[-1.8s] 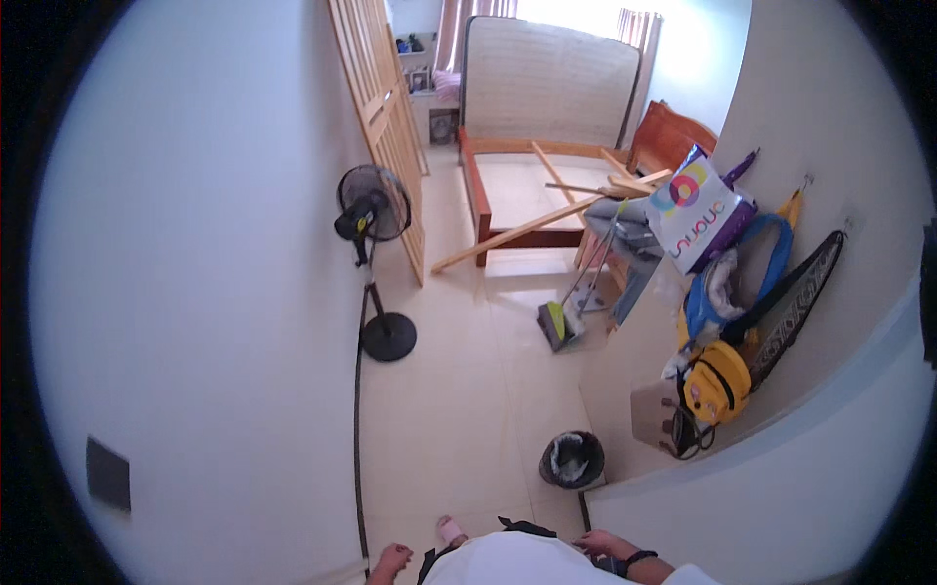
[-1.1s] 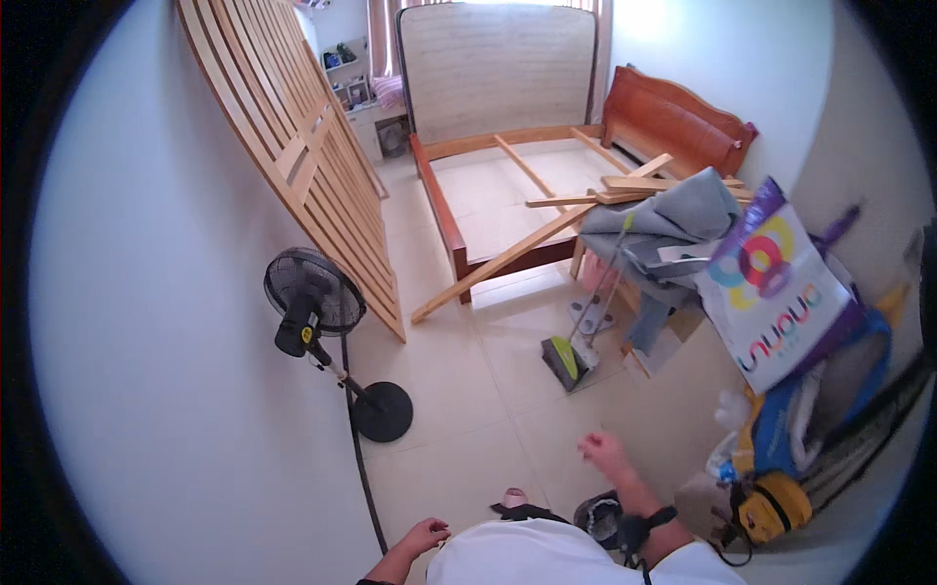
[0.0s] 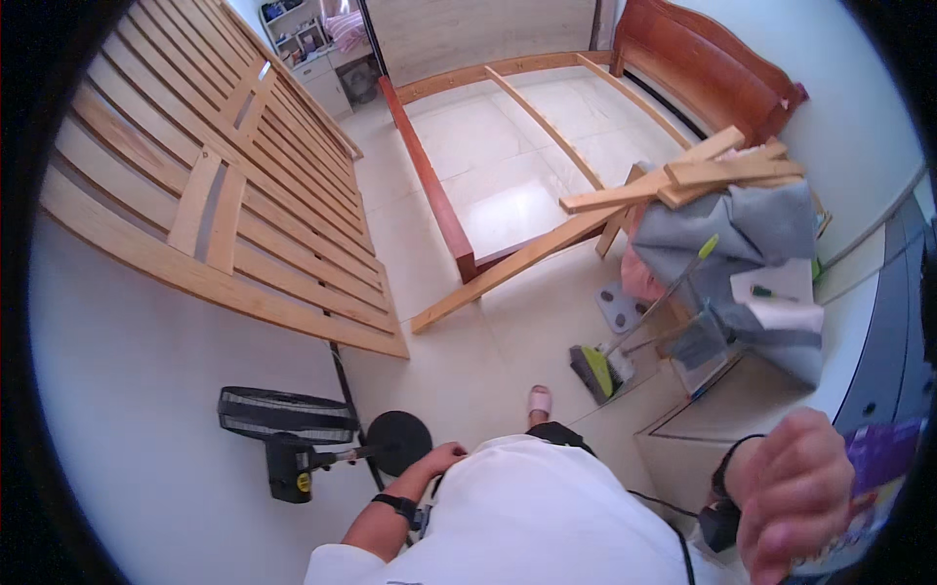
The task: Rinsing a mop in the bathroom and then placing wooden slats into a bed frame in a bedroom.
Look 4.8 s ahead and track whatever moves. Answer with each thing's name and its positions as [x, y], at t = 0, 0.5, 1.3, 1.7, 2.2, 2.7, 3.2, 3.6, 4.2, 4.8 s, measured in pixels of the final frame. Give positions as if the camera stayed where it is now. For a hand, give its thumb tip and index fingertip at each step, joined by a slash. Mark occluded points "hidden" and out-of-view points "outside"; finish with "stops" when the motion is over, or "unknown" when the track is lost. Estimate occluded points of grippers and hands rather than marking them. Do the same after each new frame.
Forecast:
left hand: [470, 458]/[466, 454] [470, 413]/[466, 412] [428, 327]/[425, 330] [418, 304]/[414, 305] [368, 356]/[362, 362] [305, 389]/[311, 385] [344, 398]/[352, 384] [314, 361]/[322, 341] [408, 321]/[412, 324] [418, 288]/[424, 291]
right hand: [738, 575]/[748, 542] [713, 195]/[686, 182] [588, 360]/[587, 372] [589, 295]/[593, 304] [467, 198]/[471, 206] [381, 233]/[384, 249] [303, 348]/[318, 357] [329, 371]/[337, 368] [475, 302]/[488, 306] [581, 283]/[582, 296]

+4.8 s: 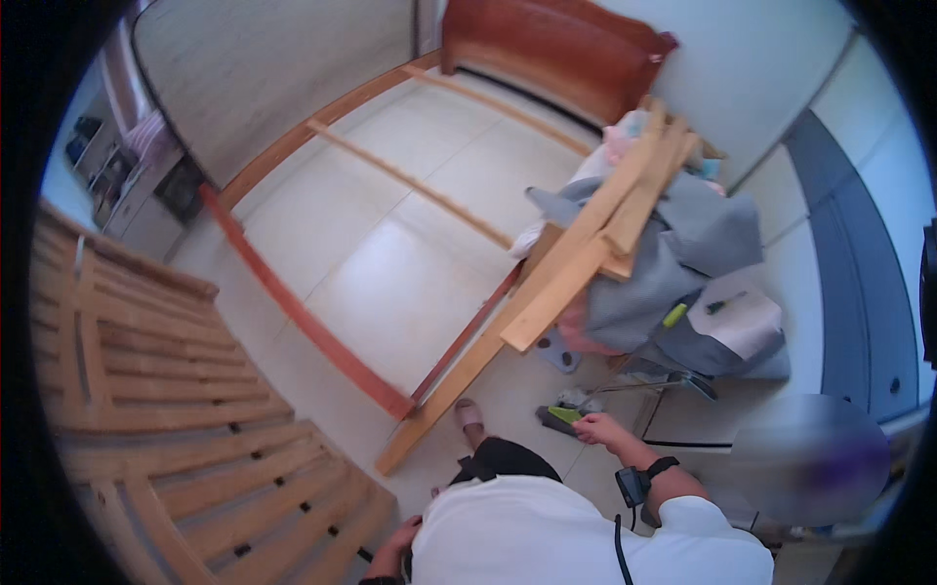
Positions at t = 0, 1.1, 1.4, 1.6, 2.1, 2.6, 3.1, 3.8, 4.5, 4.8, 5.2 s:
left hand: [433, 528]/[431, 516] [366, 415]/[376, 427] [332, 354]/[344, 367] [313, 341]/[323, 350] [252, 318]/[262, 327] [231, 291]/[241, 298] [252, 235]/[260, 242] [276, 229]/[276, 235] [271, 215]/[268, 219] [249, 236]/[247, 241] [220, 255]/[221, 259]
right hand: [575, 425]/[577, 429] [496, 394]/[500, 403] [464, 367]/[470, 377] [435, 371]/[444, 383] [330, 304]/[335, 310] [285, 252]/[282, 257] [322, 202]/[317, 204] [376, 173]/[372, 173] [387, 206]/[382, 208] [360, 211]/[354, 214] [314, 253]/[311, 258]

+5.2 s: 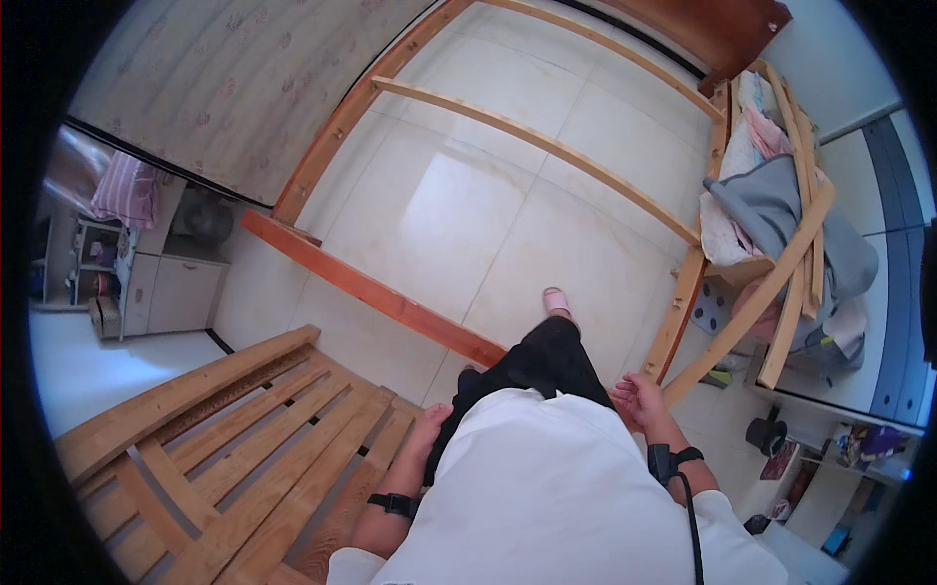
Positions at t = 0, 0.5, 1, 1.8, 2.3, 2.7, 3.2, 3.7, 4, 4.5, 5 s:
left hand: [450, 406]/[455, 412] [434, 410]/[437, 414] [425, 362]/[430, 367] [485, 209]/[483, 214] [519, 153]/[517, 158] [542, 122]/[540, 128] [538, 94]/[535, 97] [571, 105]/[566, 106] [620, 101]/[615, 103] [688, 103]/[682, 108] [693, 102]/[690, 106]
right hand: [630, 375]/[625, 380] [598, 437]/[598, 443] [586, 365]/[586, 370] [606, 274]/[602, 279] [631, 278]/[625, 283] [628, 278]/[628, 285] [640, 217]/[635, 225] [718, 260]/[714, 268] [726, 237]/[722, 242] [726, 237]/[721, 241] [732, 222]/[727, 225]

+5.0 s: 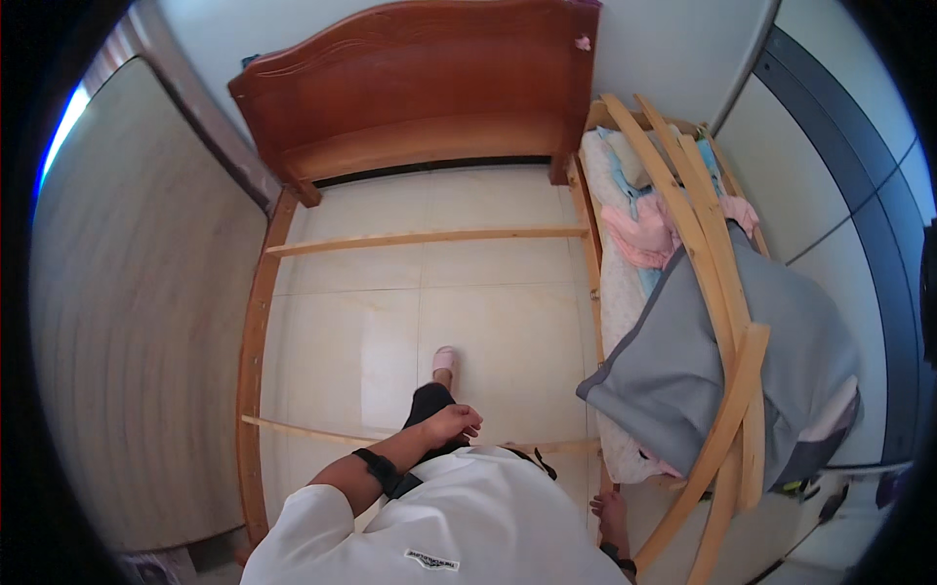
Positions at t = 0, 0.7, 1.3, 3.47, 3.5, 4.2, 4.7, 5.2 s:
light wooden slat: [720, 249] [720, 249] [720, 249] [708, 188] [708, 186] [666, 185] [523, 173] [447, 174]
left hand: [480, 418]/[479, 422] [430, 324]/[429, 328] [416, 307]/[414, 311] [493, 229]/[487, 232] [495, 227]/[490, 230] [538, 218]/[532, 221] [498, 197]/[499, 210] [449, 163]/[460, 174]
right hand: [603, 493]/[601, 494] [559, 424]/[564, 430] [587, 385]/[589, 391] [727, 230]/[743, 213] [731, 230]/[746, 211] [748, 245]/[758, 220] [620, 190]/[615, 192] [559, 163]/[556, 176]

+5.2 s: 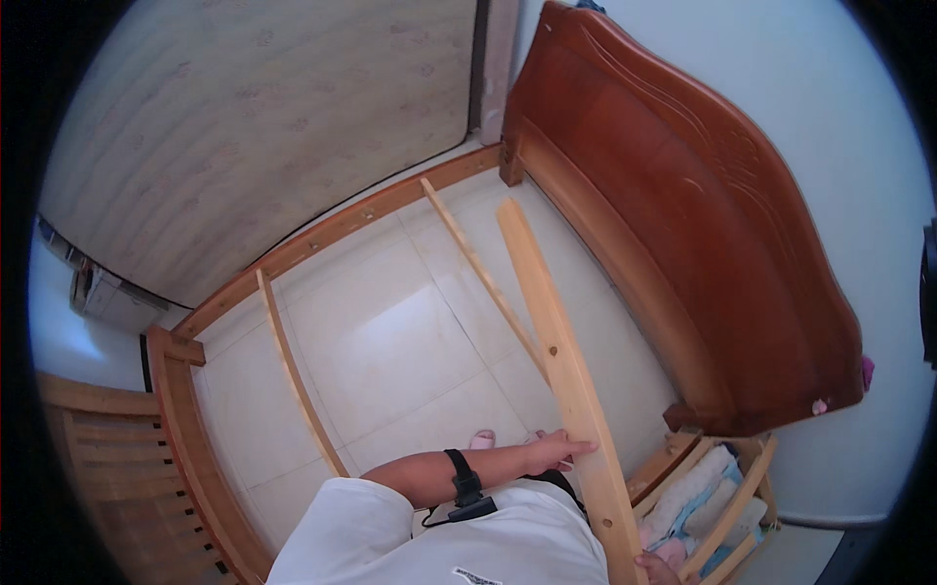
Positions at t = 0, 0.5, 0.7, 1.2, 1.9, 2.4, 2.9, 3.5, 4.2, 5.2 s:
light wooden slat: [586, 431] [606, 354] [613, 325] [582, 252] [541, 170] [541, 167] [549, 151] [566, 132] [568, 118] [614, 219]
left hand: [595, 444]/[594, 444] [617, 367]/[610, 376] [616, 337]/[617, 347] [586, 279]/[596, 285] [552, 191]/[563, 195] [543, 180]/[567, 187] [558, 168]/[560, 169] [563, 148]/[562, 141] [557, 118]/[561, 116] [548, 112]/[576, 131]
right hand: [633, 566]/[625, 553] [652, 492]/[647, 474] [659, 460]/[668, 435] [659, 378]/[675, 365] [631, 368]/[633, 374] [638, 363]/[635, 365] [615, 325]/[633, 321] [634, 304]/[621, 310] [615, 260]/[640, 266] [622, 280]/[640, 257]

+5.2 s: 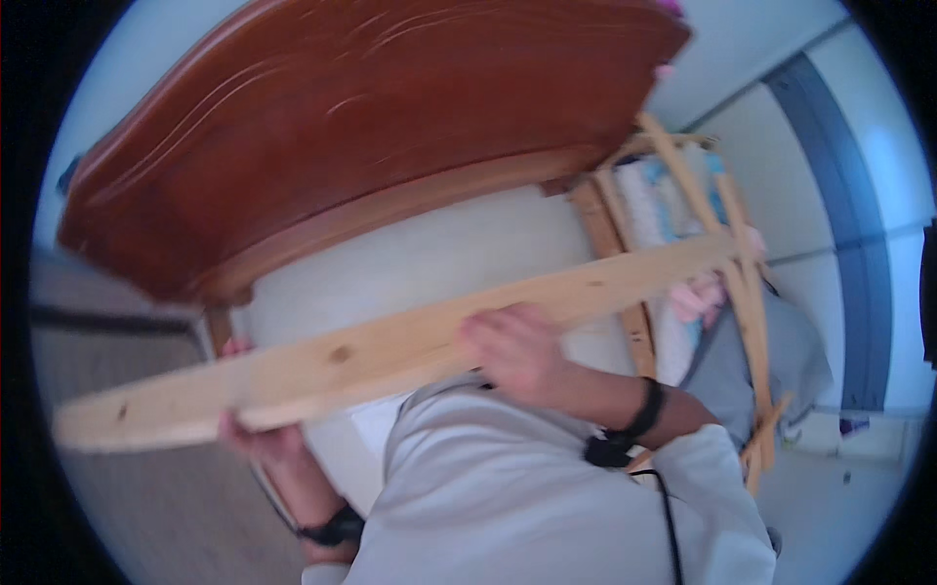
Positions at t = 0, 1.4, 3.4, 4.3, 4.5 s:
light wooden slat: [403, 351] [505, 292] [480, 297] [483, 279] [476, 278]
left hand: [219, 415]/[236, 344] [283, 439]/[276, 429] [318, 417]/[330, 413] [337, 341]/[341, 346] [341, 332]/[345, 338]
right hand: [497, 368]/[476, 337] [540, 297]/[527, 277] [516, 265]/[511, 270] [509, 253]/[506, 260] [505, 252]/[504, 260]

